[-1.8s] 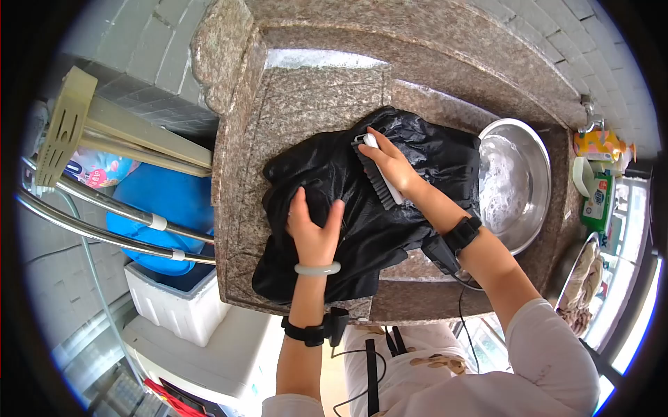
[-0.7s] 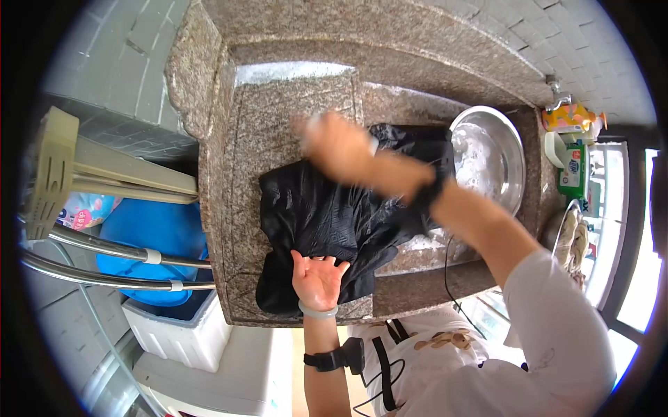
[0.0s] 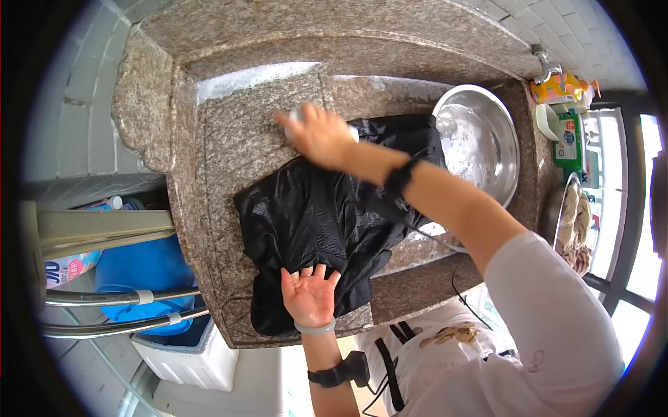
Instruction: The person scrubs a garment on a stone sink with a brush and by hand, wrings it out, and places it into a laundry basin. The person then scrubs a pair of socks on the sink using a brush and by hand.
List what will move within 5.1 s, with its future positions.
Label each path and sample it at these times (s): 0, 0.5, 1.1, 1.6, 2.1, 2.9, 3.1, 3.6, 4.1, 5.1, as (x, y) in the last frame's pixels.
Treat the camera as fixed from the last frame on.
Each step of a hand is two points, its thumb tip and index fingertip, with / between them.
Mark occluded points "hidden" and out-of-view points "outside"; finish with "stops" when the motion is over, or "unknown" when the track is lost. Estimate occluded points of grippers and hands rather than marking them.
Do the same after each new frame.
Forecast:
black garment: (329, 214) (330, 207) (369, 217) (321, 287) (280, 332) (295, 250) (283, 224) (294, 198) (277, 216) (291, 223)
white scrub brush with dark bristles: (318, 125) (319, 90) (423, 152) (424, 174) (391, 222) (381, 59) (446, 134) (466, 155) (445, 158) (292, 155)
left hand: (281, 269)/(293, 284) (281, 269)/(296, 284) (129, 300)/(156, 260) outside/(143, 411) outside/(190, 413) (334, 338)/(325, 327) (339, 324)/(331, 319) (362, 289)/(335, 262) (336, 296)/(336, 278) (356, 320)/(349, 323)
right hand: (295, 132)/(281, 114) (288, 98)/(282, 74) (403, 161)/(390, 152) (390, 168)/(384, 183) (357, 216)/(361, 227) (338, 20)/(338, 12) (449, 101)/(441, 101) (459, 161)/(468, 139) (459, 129)/(428, 124) (288, 162)/(279, 144)

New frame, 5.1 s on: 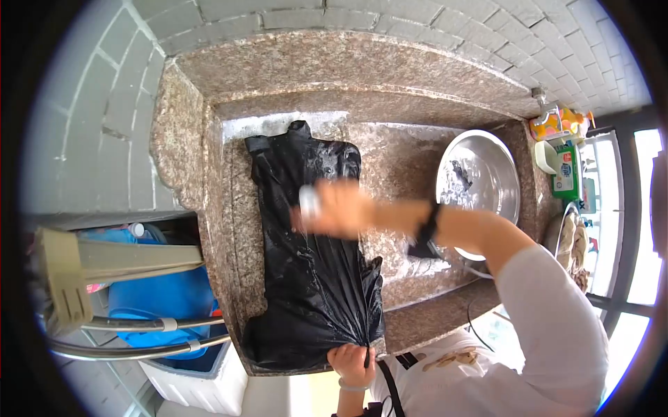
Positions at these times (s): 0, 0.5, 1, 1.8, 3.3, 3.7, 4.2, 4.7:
black garment: (313, 263) (311, 255) (311, 263) (296, 280) (300, 258) (304, 261) (303, 287) (299, 269)
white scrub brush with dark bristles: (318, 203) (307, 151) (360, 164) (245, 89) (365, 306) (305, 179) (281, 250) (300, 143)
left hand: (373, 350)/(365, 353) (373, 349)/(365, 352) (385, 349)/(380, 346) (230, 391)/(225, 368) (376, 338)/(373, 329) stops
right hand: (315, 209)/(306, 192) (298, 173)/(294, 156) (348, 144)/(342, 158) (201, 91)/(240, 44) (370, 320)/(348, 326) (303, 204)/(296, 188) (281, 280)/(280, 252) (269, 130)/(279, 101)

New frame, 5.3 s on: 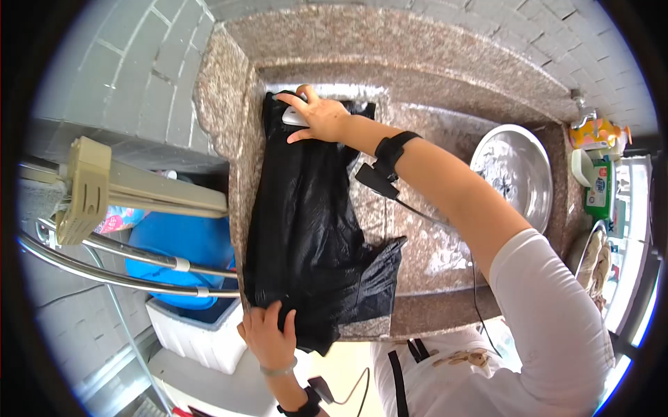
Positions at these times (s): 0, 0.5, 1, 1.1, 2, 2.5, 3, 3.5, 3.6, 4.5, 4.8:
black garment: (308, 229) (308, 239) (315, 231) (311, 222) (310, 222) (332, 217) (325, 221) (318, 221) (319, 217) (323, 200) (344, 233)
white scrub brush with dark bristles: (301, 117) (327, 202) (332, 171) (357, 302) (432, 296) (426, 200) (526, 203) (370, 280) (353, 302) (405, 196) (449, 234)
left hand: (288, 313)/(277, 306) (375, 317)/(377, 306) (369, 327)/(372, 320) (368, 328)/(371, 321) (366, 286)/(377, 264) (302, 220)/(295, 208) (366, 284)/(352, 256) (360, 303)/(338, 280) (361, 306)/(343, 284) (342, 289)/(336, 277) (403, 304)/(395, 299)
right hand: (289, 134)/(282, 101) (321, 227)/(300, 205) (328, 190)/(328, 165) (341, 256)/(337, 226) (418, 286)/(403, 280) (411, 198)/(429, 145) (513, 195)/(527, 188) (370, 303)/(360, 281) (354, 285)/(340, 269) (380, 182)/(390, 145) (447, 204)/(426, 213)

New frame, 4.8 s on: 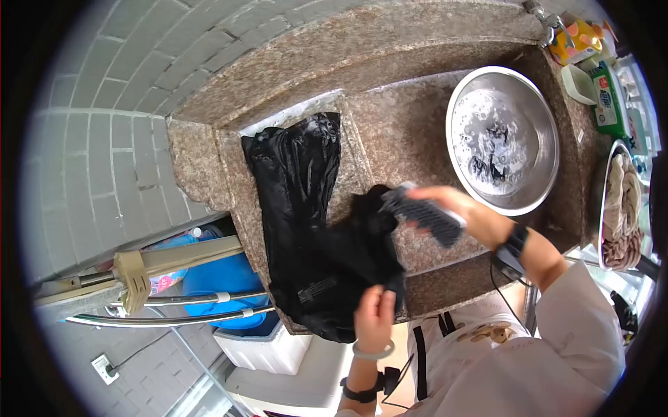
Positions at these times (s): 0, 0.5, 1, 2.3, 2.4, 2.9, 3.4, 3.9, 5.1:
black garment: (318, 245) (322, 233) (314, 227) (318, 185) (319, 190) (299, 225) (310, 251) (315, 255) (419, 222)
white scrub brush with dark bristles: (423, 217) (337, 146) (342, 276) (528, 152) (525, 151) (495, 130) (338, 246) (315, 219) (387, 1)
left hand: (389, 294)/(384, 289) (357, 291)/(349, 276) (357, 297)/(353, 299) (328, 194)/(318, 200) (332, 208)/(323, 209) (343, 295)/(303, 275) (381, 310)/(373, 298) (385, 316)/(382, 302) (444, 313)/(429, 273)
right hand: (409, 191)/(397, 201) (309, 128)/(316, 113) (342, 300)/(323, 282) (533, 125)/(531, 128) (525, 128)/(532, 127) (494, 114)/(496, 102) (322, 277)/(335, 259) (311, 245)/(311, 222) outside

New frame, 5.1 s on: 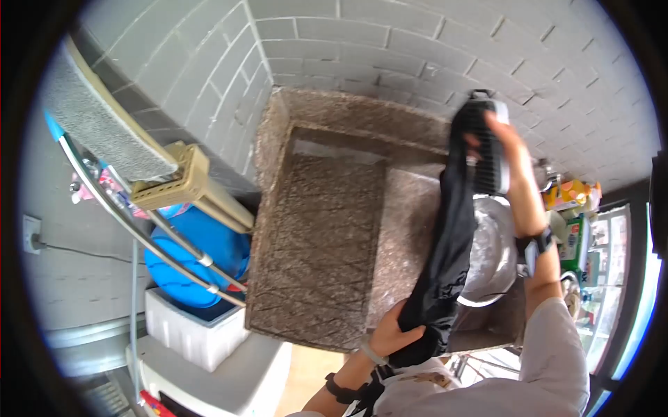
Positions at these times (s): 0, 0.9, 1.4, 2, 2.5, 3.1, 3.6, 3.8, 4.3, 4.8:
black garment: (447, 250) (337, 229) (334, 238) (328, 256) (327, 254) (323, 247) (313, 257) (316, 249) (316, 249) (323, 251)
white scrub brush with dark bristles: (488, 144) (494, 253) (483, 250) (322, 176) (328, 160) (351, 193) (337, 250) (334, 170) (328, 168) (406, 218)
left hand: (425, 332)/(417, 304) (361, 292)/(363, 271) (345, 310)/(346, 295) (345, 325)/(338, 318) (344, 323)/(338, 319) (345, 323)/(339, 319) (343, 327)/(336, 325) (343, 324)/(336, 324) (343, 322)/(337, 323) (359, 290)/(313, 261)
right hand: (487, 116)/(468, 116) (493, 248)/(506, 243) (488, 241)/(492, 237) (313, 192)/(308, 179) (319, 172)/(314, 160) (338, 194)/(345, 168) (329, 259)/(325, 248) (321, 179)/(319, 159) (305, 164)/(301, 139) (379, 214)/(368, 211)

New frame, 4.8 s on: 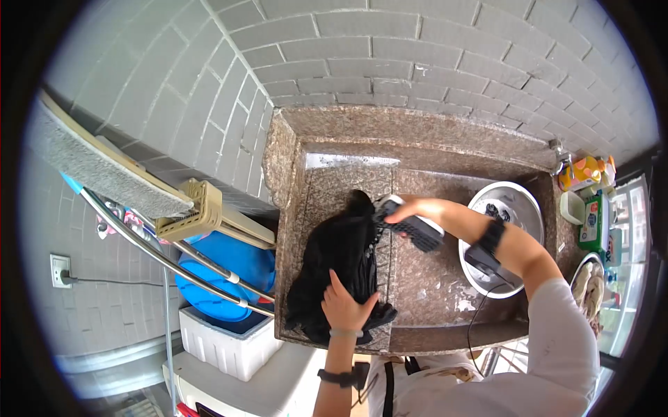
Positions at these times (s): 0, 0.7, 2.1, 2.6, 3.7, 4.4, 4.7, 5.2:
black garment: (339, 261) (444, 252) (366, 271) (371, 286) (366, 255) (366, 267) (365, 278) (368, 288)
white scrub brush with dark bristles: (411, 224) (450, 302) stops
left hand: (379, 294)/(333, 270) (430, 252)/(425, 210) (359, 270)/(355, 276) (360, 276)/(358, 278) (353, 221)/(347, 223) (362, 253)/(352, 248) (368, 282)/(365, 284) (372, 266)/(367, 267)
right hand: (386, 222)/(377, 219) (439, 291)/(447, 278) (363, 276)/(370, 280) (360, 272)/(366, 273) (357, 224)/(363, 227) (369, 261)/(374, 255) (369, 291)/(372, 283) (375, 283)/(378, 275)

